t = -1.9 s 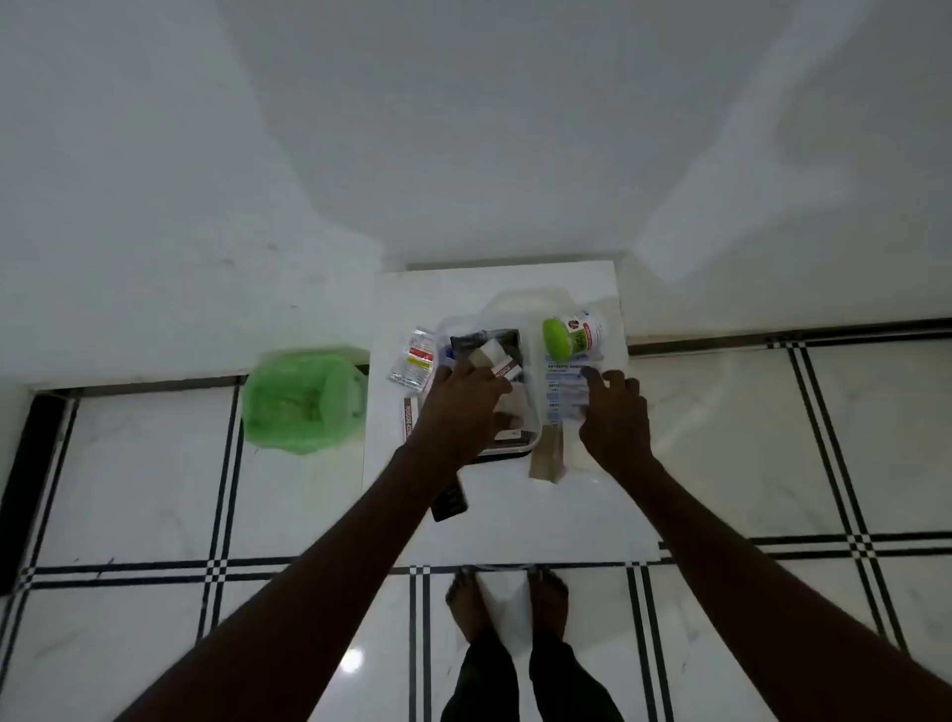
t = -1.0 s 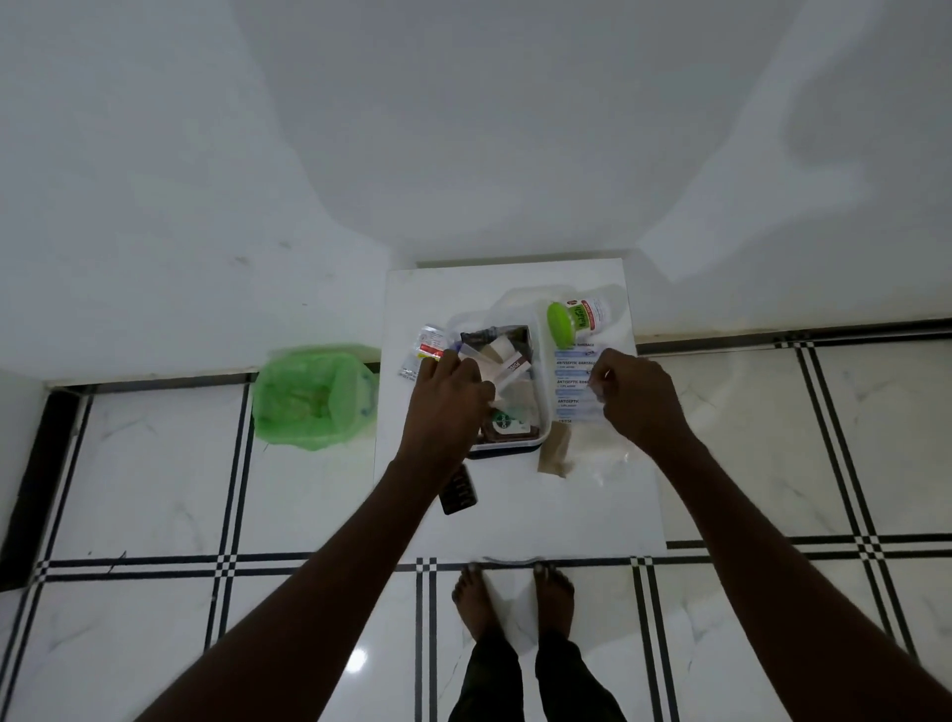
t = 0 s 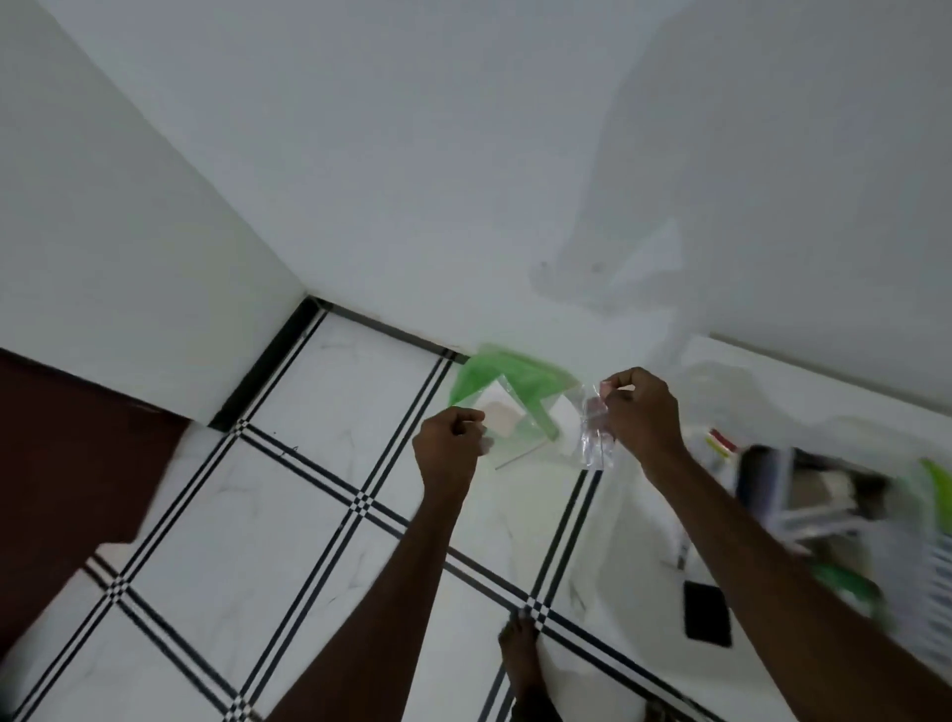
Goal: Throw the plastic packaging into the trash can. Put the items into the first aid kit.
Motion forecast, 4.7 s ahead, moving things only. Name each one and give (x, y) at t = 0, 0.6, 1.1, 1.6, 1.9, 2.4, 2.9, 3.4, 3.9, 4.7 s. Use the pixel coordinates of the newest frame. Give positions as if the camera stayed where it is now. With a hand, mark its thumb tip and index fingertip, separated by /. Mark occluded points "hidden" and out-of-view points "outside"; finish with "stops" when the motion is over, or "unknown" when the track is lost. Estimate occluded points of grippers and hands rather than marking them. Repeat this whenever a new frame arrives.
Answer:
crinkled clear plastic packaging: (586, 427) (496, 403) hidden hidden hidden hidden hidden hidden hidden hidden
small black-backed blister pack: (707, 613) (707, 613) (707, 613) (707, 613) (715, 620) (729, 633) (737, 641) (794, 481) (833, 465) hidden
tan bandage roll: (850, 640) (850, 640) (850, 640) (850, 640) (850, 640) (856, 639) (900, 604) (791, 530) stops
left hand: (474, 433)/(485, 422) (473, 423)/(475, 416) (496, 377)/(506, 377) (762, 524)/(776, 527) (774, 609)/(794, 592) (746, 675)/(738, 612) (718, 633)/(732, 615) (786, 493)/(800, 482) (846, 464)/(849, 458) (815, 457)/(823, 448)
right hand: (605, 390)/(601, 392) (514, 405)/(518, 405) (539, 363)/(536, 364) (867, 516)/(848, 508) (926, 689)/(944, 677) (851, 674)/(916, 673) (926, 649)/outside (853, 576)/(839, 522) (848, 585)/(850, 537) outside/(943, 521)

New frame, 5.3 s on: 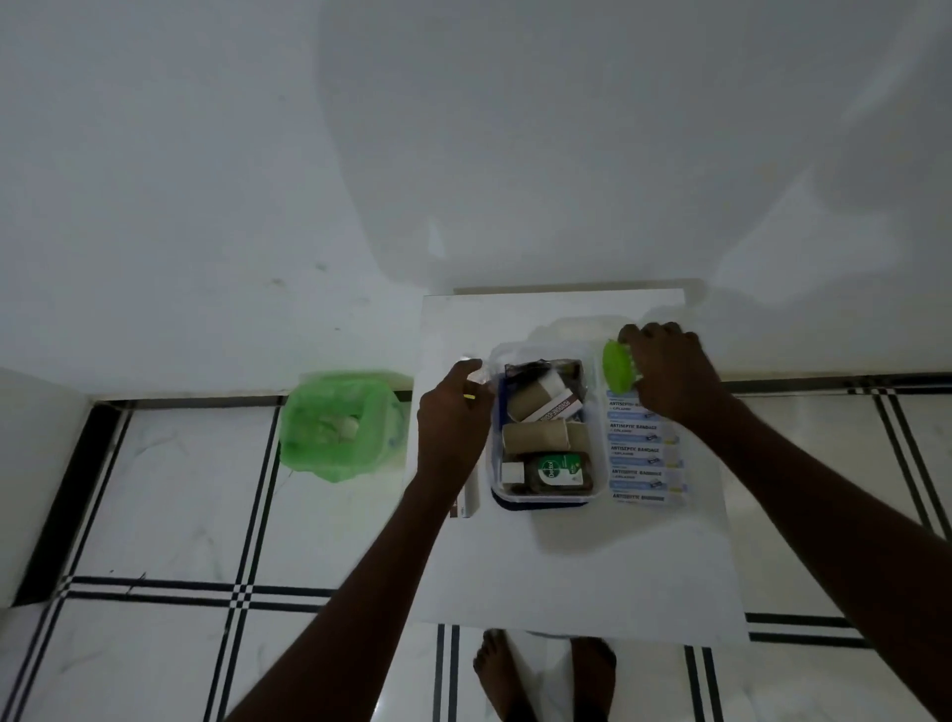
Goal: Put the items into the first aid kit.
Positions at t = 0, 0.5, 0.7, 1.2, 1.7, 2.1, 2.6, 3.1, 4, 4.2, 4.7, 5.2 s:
white jar with green lid: (631, 363) (532, 401) (526, 394) (532, 393) (542, 396) (534, 385) stops
long white ointment box: (460, 503) (460, 503) (460, 503) (439, 460) (570, 394) (580, 405) (575, 416) (580, 409) (578, 400) stops
silver pill strip with red and yellow stripes: (458, 391) (458, 391) (458, 391) (458, 391) (458, 391) (458, 391) (458, 391) (458, 391) (458, 391) (466, 383) (481, 371) (548, 461)
blue and white strip of adhesive bandages: (644, 448) (644, 448) (644, 448) (644, 448) (644, 448) (644, 448) (644, 448) (644, 448) (644, 448) (631, 436) (639, 439) (650, 398)
left hand: (489, 381)/(483, 364) (416, 433)/(422, 420) (434, 454)/(415, 434) (463, 464)/(437, 440) (550, 396)/(550, 374) (510, 400)/(511, 368) (516, 399)/(510, 371) (518, 397)/(506, 369) (455, 392)/(445, 370) (471, 411)/(447, 391) (468, 387)/(468, 384) (527, 437)/(513, 414)
right hand: (640, 391)/(631, 342) (527, 424)/(518, 367) (523, 410)/(527, 360) (540, 404)/(539, 356) (567, 366)/(579, 357) (570, 390)/(595, 374) (563, 404)/(595, 340) (572, 449)/(578, 353) (630, 397)/(649, 372) (618, 437)/(678, 413) (633, 442)/(685, 414) (662, 365)/(670, 356)

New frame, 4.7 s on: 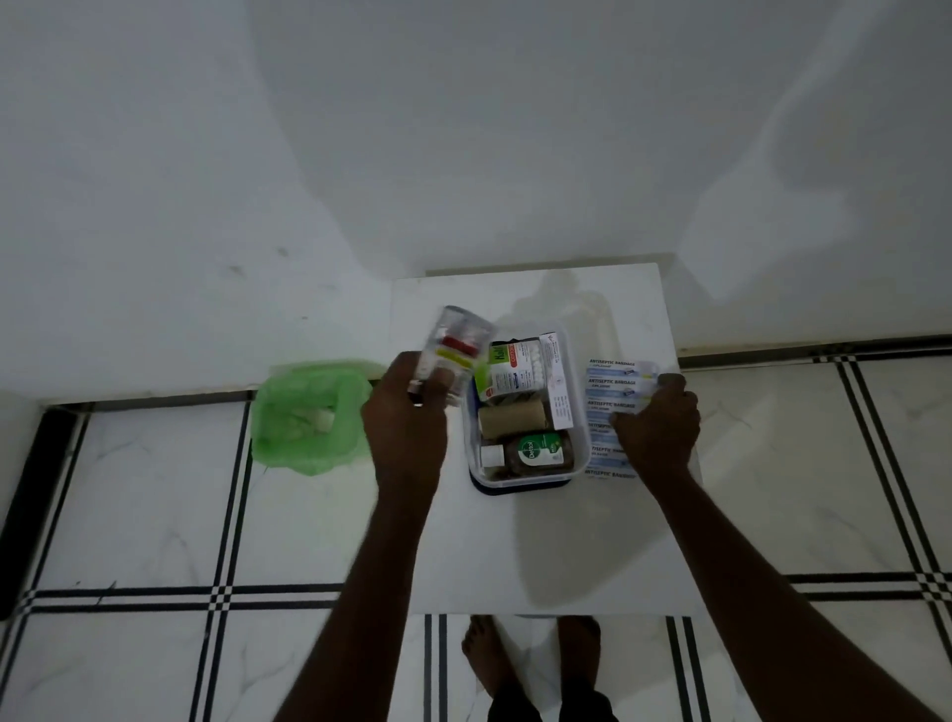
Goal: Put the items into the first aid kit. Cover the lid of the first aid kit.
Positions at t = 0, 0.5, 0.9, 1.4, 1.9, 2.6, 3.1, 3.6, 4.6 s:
silver pill strip with red and yellow stripes: (454, 354) (525, 448) hidden hidden hidden hidden hidden hidden hidden
blue and white strip of adhesive bandages: (617, 417) (626, 381) (507, 416) (509, 412) (514, 413) (456, 412) (508, 405) hidden hidden
clear plastic first aid box: (525, 406) (525, 406) (525, 406) (525, 406) (525, 406) (459, 404) (513, 399) hidden hidden
black lid with first aid label: (521, 490) (521, 490) (521, 490) (521, 490) (521, 490) (529, 432) (582, 391) (508, 398) (512, 394)
left hand: (440, 372)/(441, 368) (503, 420)/(488, 397) (497, 391)/(477, 365) (469, 394)/(465, 384) (482, 377)/(464, 383) (395, 408)/(404, 399) (460, 393)/(459, 394) (467, 374)/(450, 371) (471, 346)/(452, 339)
right hand: (611, 419)/(661, 389) (638, 340)/(646, 330) (528, 393)/(547, 372) (603, 373)/(607, 379) (591, 401)/(597, 408) (558, 440)/(569, 451) (591, 375)/(606, 340) (459, 434)/(464, 413) (557, 337)/(566, 347)

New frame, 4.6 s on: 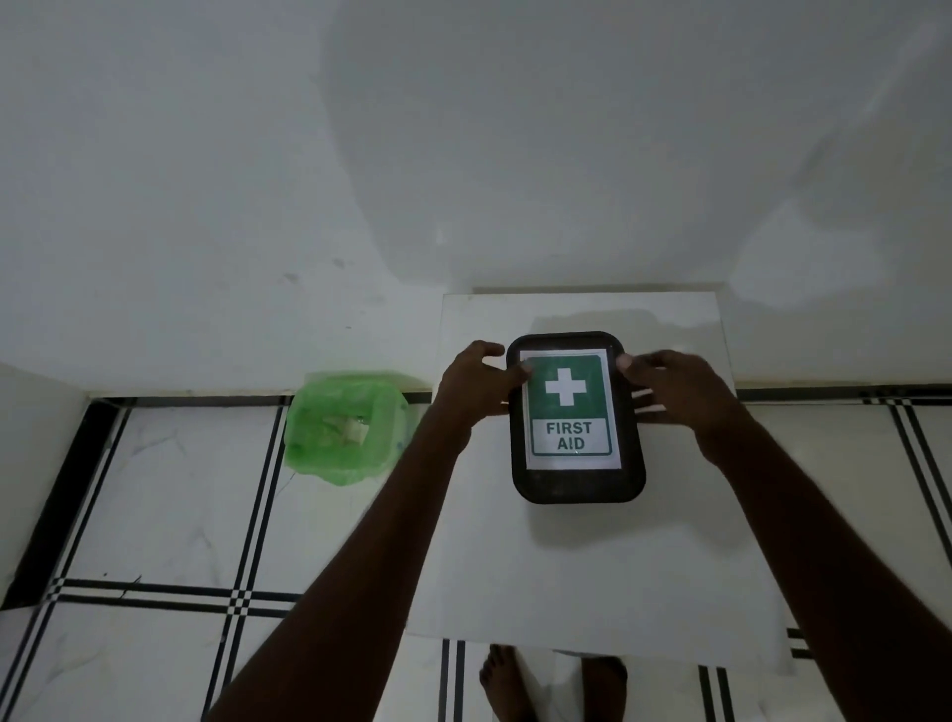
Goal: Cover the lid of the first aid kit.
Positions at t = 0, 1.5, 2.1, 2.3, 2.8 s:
left hand: (528, 365)/(506, 357) (516, 390)/(508, 409) (513, 391)/(508, 419) (515, 395)/(512, 425) (518, 431)/(508, 459)
right hand: (618, 362)/(624, 372) (607, 336)/(612, 352) (607, 336)/(614, 359) (621, 375)/(633, 406) (617, 415)/(614, 454)

